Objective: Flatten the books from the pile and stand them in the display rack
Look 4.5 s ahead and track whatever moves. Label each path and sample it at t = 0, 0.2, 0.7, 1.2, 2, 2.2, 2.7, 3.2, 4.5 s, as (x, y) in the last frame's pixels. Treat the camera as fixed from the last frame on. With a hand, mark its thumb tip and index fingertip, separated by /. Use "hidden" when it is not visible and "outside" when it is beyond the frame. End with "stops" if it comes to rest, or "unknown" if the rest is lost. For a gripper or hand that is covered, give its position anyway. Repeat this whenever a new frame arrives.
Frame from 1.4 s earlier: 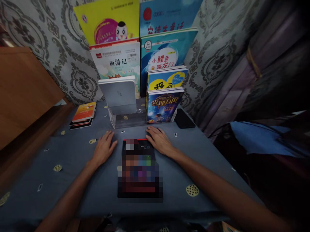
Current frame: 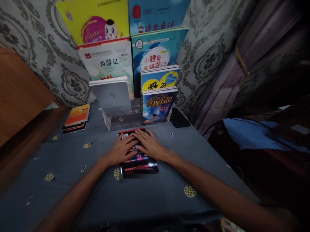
left hand: (137, 152)/(140, 141) (136, 151)/(139, 141) (129, 143)/(130, 136) (127, 141)/(128, 135) (141, 137)/(146, 131) (141, 137)/(146, 131) (142, 139)/(146, 133) (142, 138)/(146, 134) (147, 175)/(157, 172)
right hand: (136, 146)/(131, 135) (135, 149)/(132, 134) (134, 148)/(134, 133) (142, 137)/(139, 129) (145, 130)/(141, 125) (146, 129)/(141, 125) (146, 129)/(141, 126) (146, 129)/(141, 128) (141, 138)/(140, 132)

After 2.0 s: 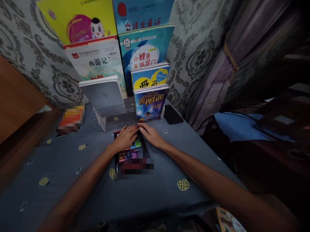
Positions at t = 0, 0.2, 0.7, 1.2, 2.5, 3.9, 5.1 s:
red folk culture book with black back cover: (131, 150) (131, 150) (129, 151) (129, 151) (130, 149) (129, 153) (126, 198)
left hand: (136, 136)/(140, 130) (136, 136)/(140, 130) (137, 137)/(141, 131) (137, 136)/(141, 132) (142, 173)/(152, 168) (113, 194)/(123, 180) outside/(106, 211)
right hand: (139, 128)/(135, 124) (140, 127)/(135, 124) (140, 127)/(135, 125) (140, 127)/(136, 127) (135, 136)/(135, 130) (135, 141)/(132, 135) (149, 182)/(141, 169)

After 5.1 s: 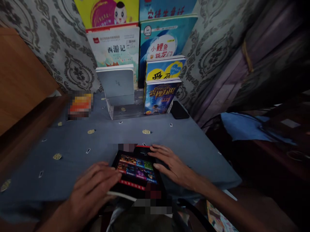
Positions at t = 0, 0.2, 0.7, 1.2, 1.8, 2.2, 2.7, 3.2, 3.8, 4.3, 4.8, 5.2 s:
red folk culture book with black back cover: (136, 173) (136, 157) (138, 127) (136, 139) stops
left hand: (111, 191)/(123, 176) (110, 147)/(117, 138) (122, 107)/(122, 102) (121, 127)/(123, 125) (122, 127)/(125, 123) (122, 127)/(125, 124) (119, 128)/(124, 123) (119, 128)/(125, 123) (120, 128)/(125, 124) (130, 129)/(131, 124) (146, 135)/(147, 129) (149, 144)/(152, 137)
right hand: (154, 165)/(147, 154) (157, 165)/(148, 155) (151, 143)/(153, 149) (152, 145)/(152, 148) (150, 138)/(145, 135) (146, 134)/(142, 132) (121, 137)/(117, 128) (131, 133)/(129, 125) (143, 125)/(139, 121) (145, 119)/(140, 117) stops

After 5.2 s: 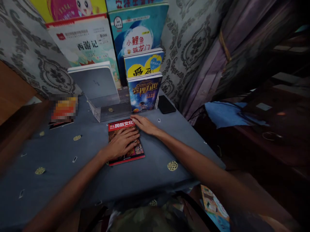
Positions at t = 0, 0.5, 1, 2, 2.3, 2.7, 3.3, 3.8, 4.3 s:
red folk culture book with black back cover: (125, 140) (125, 140) (124, 141) (125, 140) (125, 140) (124, 140) (125, 140) (113, 145) (108, 144)
left hand: (137, 143)/(140, 136) (140, 164)/(148, 154) (140, 174)/(148, 160) (110, 154)/(117, 143) (115, 140)/(117, 130) (115, 140)/(117, 130) (115, 140)/(117, 130) (115, 136)/(114, 131) (121, 148)/(118, 143)
right hand: (132, 119)/(128, 117) (132, 119)/(128, 117) (131, 121)/(128, 118) (131, 122)/(128, 119) (131, 123)/(127, 119) (113, 156)/(111, 137) (129, 132)/(128, 122) (131, 124)/(128, 122) (131, 125)/(128, 124)

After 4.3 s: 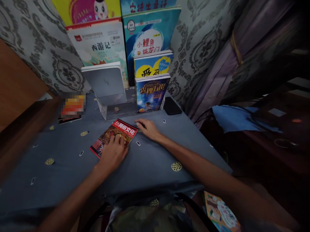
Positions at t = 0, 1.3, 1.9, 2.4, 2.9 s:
red folk culture book with black back cover: (114, 141) (115, 142) (122, 138) stops
left hand: (126, 145)/(123, 140) (122, 142)/(121, 143) (115, 138)/(111, 137) (114, 134)/(113, 128) (114, 135)/(112, 127)
right hand: (136, 124)/(133, 123) (137, 124)/(132, 126) (132, 132)/(128, 130) (126, 133)/(124, 126) (126, 128)/(125, 120)

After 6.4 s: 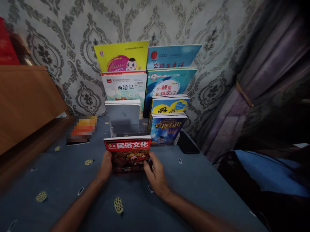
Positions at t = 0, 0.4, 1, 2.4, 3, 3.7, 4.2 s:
red folk culture book with black back cover: (129, 155) (129, 162) (130, 161) (130, 159) (123, 127) (124, 112) (124, 112)
right hand: (145, 160)/(141, 159) (146, 160)/(141, 156) (144, 159)/(140, 159) (144, 158)/(140, 158) (138, 132)/(133, 129) (138, 115)/(134, 107) (138, 116)/(134, 108)

